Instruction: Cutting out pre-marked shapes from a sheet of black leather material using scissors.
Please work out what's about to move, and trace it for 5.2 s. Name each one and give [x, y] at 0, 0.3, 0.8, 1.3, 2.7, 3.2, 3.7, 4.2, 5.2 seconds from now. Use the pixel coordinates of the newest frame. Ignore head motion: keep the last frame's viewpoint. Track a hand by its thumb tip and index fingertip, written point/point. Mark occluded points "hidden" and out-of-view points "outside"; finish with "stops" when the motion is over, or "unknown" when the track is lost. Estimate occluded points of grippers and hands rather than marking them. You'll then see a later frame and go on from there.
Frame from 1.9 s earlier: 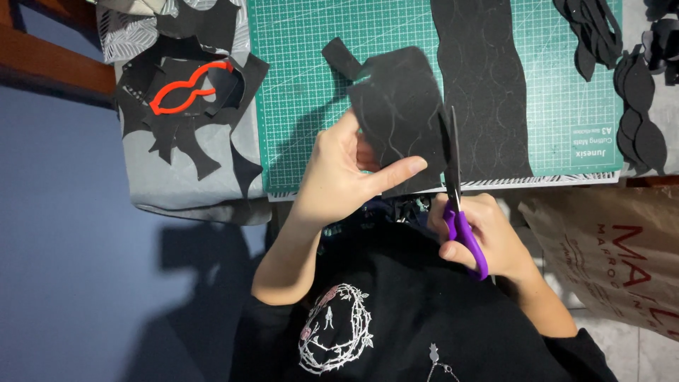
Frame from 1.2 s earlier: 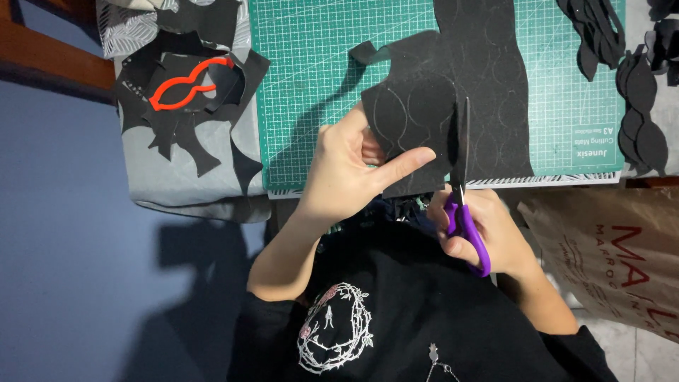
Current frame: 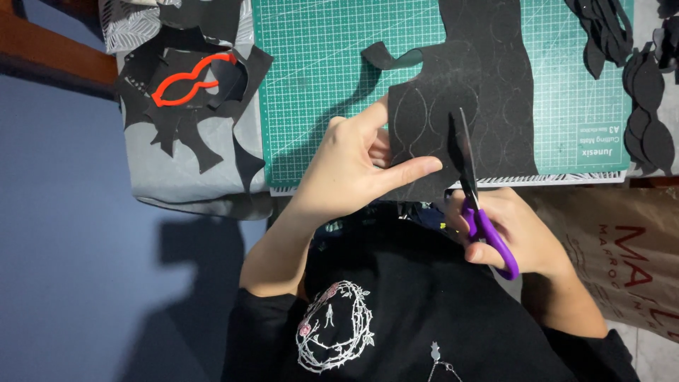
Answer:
purple-handled scissors: [472, 201] [475, 202] [474, 198] [475, 195] [492, 199] [483, 198] [468, 207] [464, 209] [481, 184]
black leather piece with traced shapes: [433, 119] [435, 122] [437, 127] [441, 128] [443, 134] [439, 129] [444, 138] [442, 136] [455, 131]
left hand: [432, 168]/[423, 109] [431, 168]/[421, 106] [432, 172]/[427, 109] [435, 173]/[428, 115] [431, 177]/[433, 117] [430, 159]/[436, 83] [438, 165]/[433, 82] [438, 167]/[428, 85] [443, 149]/[424, 80]
right hand: [463, 261]/[471, 239] [467, 263]/[479, 241] [475, 260]/[477, 235] [477, 266]/[469, 232] [486, 257]/[515, 234] [474, 253]/[493, 236] [439, 239]/[440, 228] [435, 229]/[437, 221] [439, 231]/[433, 223]

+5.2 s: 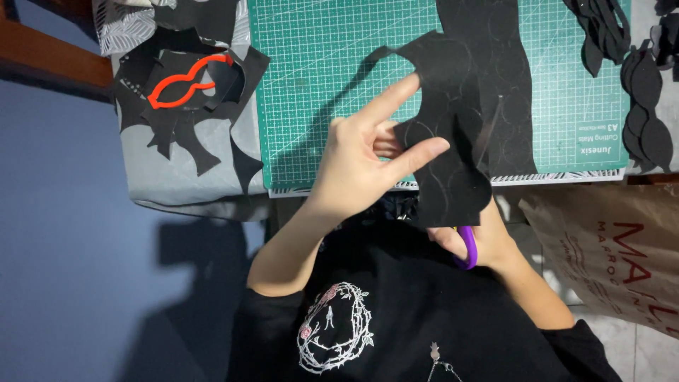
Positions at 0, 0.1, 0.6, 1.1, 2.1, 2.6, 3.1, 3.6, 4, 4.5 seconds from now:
purple-handled scissors: [477, 180] [477, 175] [479, 169] [479, 177] [484, 161] [484, 170] [479, 177] [476, 193] [478, 188] [480, 190]
black leather piece with traced shapes: [450, 127] [451, 130] [446, 139] [444, 138] [446, 142] [444, 142] [436, 144] [439, 130] stops
left hand: [438, 147]/[417, 76] [440, 149]/[415, 82] [441, 153]/[417, 123] [440, 159]/[415, 100] [440, 161]/[419, 95] [439, 162]/[423, 100] [429, 166]/[410, 92] [432, 154]/[406, 72] [434, 154]/[416, 78] [435, 154]/[419, 73]
right hand: [435, 229]/[429, 221] [433, 227]/[426, 217] [421, 221]/[427, 217] [433, 225]/[424, 204] [435, 219]/[428, 214] [446, 228]/[441, 213] [457, 242]/[460, 227] [449, 233]/[459, 231] [450, 231]/[459, 221] [455, 237]/[457, 226]

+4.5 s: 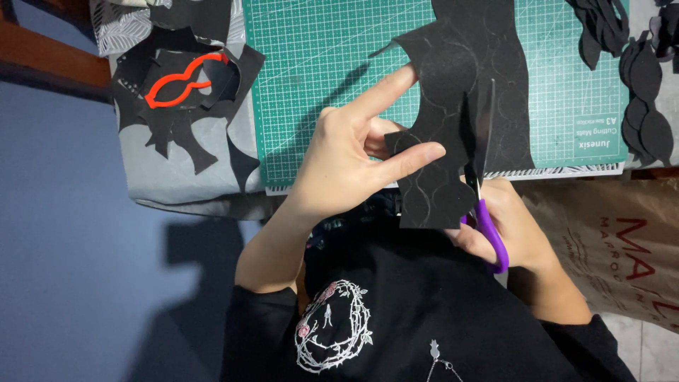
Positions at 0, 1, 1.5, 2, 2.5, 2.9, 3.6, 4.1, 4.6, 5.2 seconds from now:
purple-handled scissors: [480, 188] [482, 188] [481, 193] [476, 189] [481, 189] [487, 190] [497, 192] [502, 192] [484, 188] [475, 187]
black leather piece with traced shapes: [441, 127] [444, 129] [444, 132] [450, 133] [449, 132] [449, 136] [446, 145] [445, 146] [452, 152] [454, 142]
left hand: [433, 152]/[416, 70] [435, 154]/[419, 71] [428, 159]/[421, 74] [438, 156]/[431, 65] [437, 157]/[434, 67] [436, 158]/[444, 69] [438, 164]/[458, 75] [435, 165]/[464, 77] [439, 152]/[450, 76] [443, 160]/[443, 70]
right hand: [454, 235]/[456, 224] [455, 232]/[464, 223] [460, 234]/[454, 208] [455, 233]/[454, 212] [460, 235]/[473, 227] [473, 234]/[484, 228] [488, 236]/[505, 227] [498, 238]/[520, 230] [467, 237]/[477, 230] [445, 243]/[433, 201]

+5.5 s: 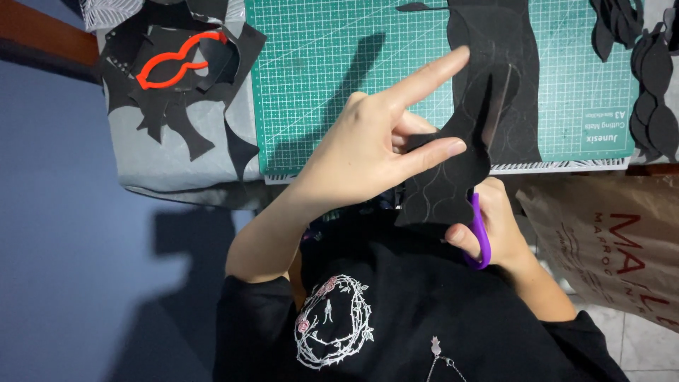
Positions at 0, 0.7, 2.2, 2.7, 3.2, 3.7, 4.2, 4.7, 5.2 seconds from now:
purple-handled scissors: [481, 180] [479, 175] [471, 182] [474, 180] [469, 176] [472, 164] [493, 104] [525, 76] [534, 105]
black leather piece with traced shapes: [467, 129] [466, 129] [392, 164] [393, 157] [394, 157] [394, 156] [404, 170] [418, 81] [439, 66]
narrow black leather offcut strip: hidden hidden [444, 65] [443, 62] [437, 59] [425, 64] stops
left hand: [452, 149]/[460, 51] [458, 153]/[456, 61] [408, 151]/[387, 161] [414, 137]/[395, 151] [416, 133]/[384, 153] [415, 131]/[384, 151] [429, 145]/[397, 159] [400, 142]/[409, 98] [428, 124]/[424, 122]
right hand: [449, 233]/[449, 212] [443, 226]/[452, 220] [465, 234]/[493, 222] [464, 234]/[493, 222] [459, 227]/[483, 214] [466, 217]/[479, 206] [454, 155]/[457, 143] [468, 113]/[473, 105] [474, 127]/[481, 123]

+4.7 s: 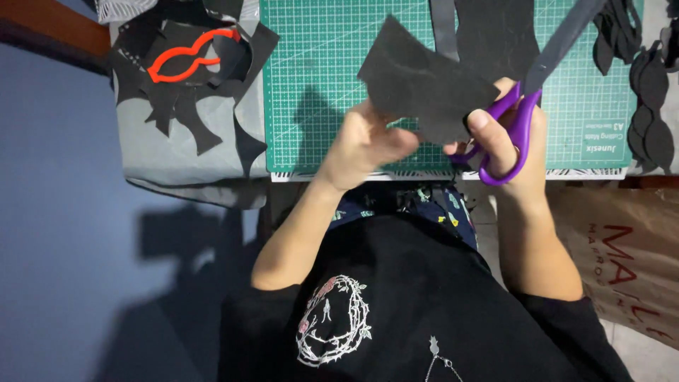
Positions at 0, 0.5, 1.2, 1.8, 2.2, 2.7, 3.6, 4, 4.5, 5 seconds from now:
purple-handled scissors: [530, 85] [538, 113] [465, 177] [473, 174] stops
black leather piece with traced shapes: [426, 85] [447, 71] [447, 75] [482, 81] [499, 84] [495, 82] [495, 83] [490, 82] [487, 81] [474, 83]
left hand: [408, 143]/[418, 101] [437, 127]/[432, 125] [444, 116]/[435, 115] [454, 128]/[444, 123] [462, 132]/[447, 133] [467, 132]/[449, 139] [464, 131]/[447, 142] [465, 122]/[451, 123] [472, 142]/[456, 140] [471, 147]/[450, 158]
right hand: [474, 118]/[478, 111] [480, 132]/[486, 129] [440, 233]/[451, 209] [440, 231]/[455, 201] [442, 227]/[449, 190] [437, 226]/[450, 189] [433, 224]/[452, 199] [431, 222]/[449, 201] [455, 233]/[434, 204] [460, 235]/[422, 200]

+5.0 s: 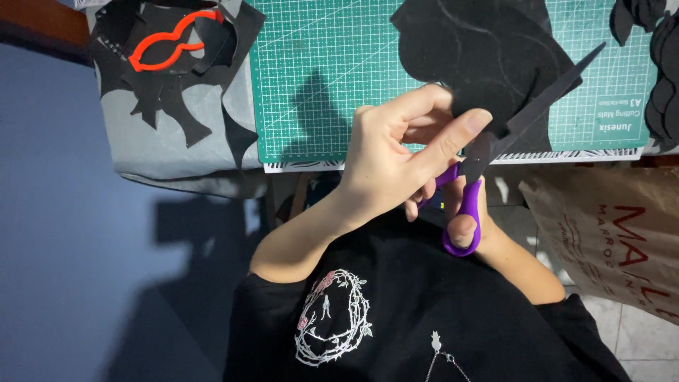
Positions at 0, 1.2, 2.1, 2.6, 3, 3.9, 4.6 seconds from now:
black leather piece with traced shapes: [483, 55] [511, 59] [518, 58] [496, 54] [497, 55] [497, 54] [503, 53]
left hand: [479, 130]/[455, 143] [475, 113]/[462, 107] [483, 115]/[473, 110] [486, 127]/[462, 136] [483, 125]/[461, 132] [482, 115]/[457, 124] [481, 107]/[457, 116]
right hand: [465, 227]/[424, 188] [445, 224]/[450, 191] [441, 216]/[442, 186] [451, 218]/[436, 183] [451, 217]/[443, 192] [450, 208]/[444, 188] [449, 213]/[456, 199]

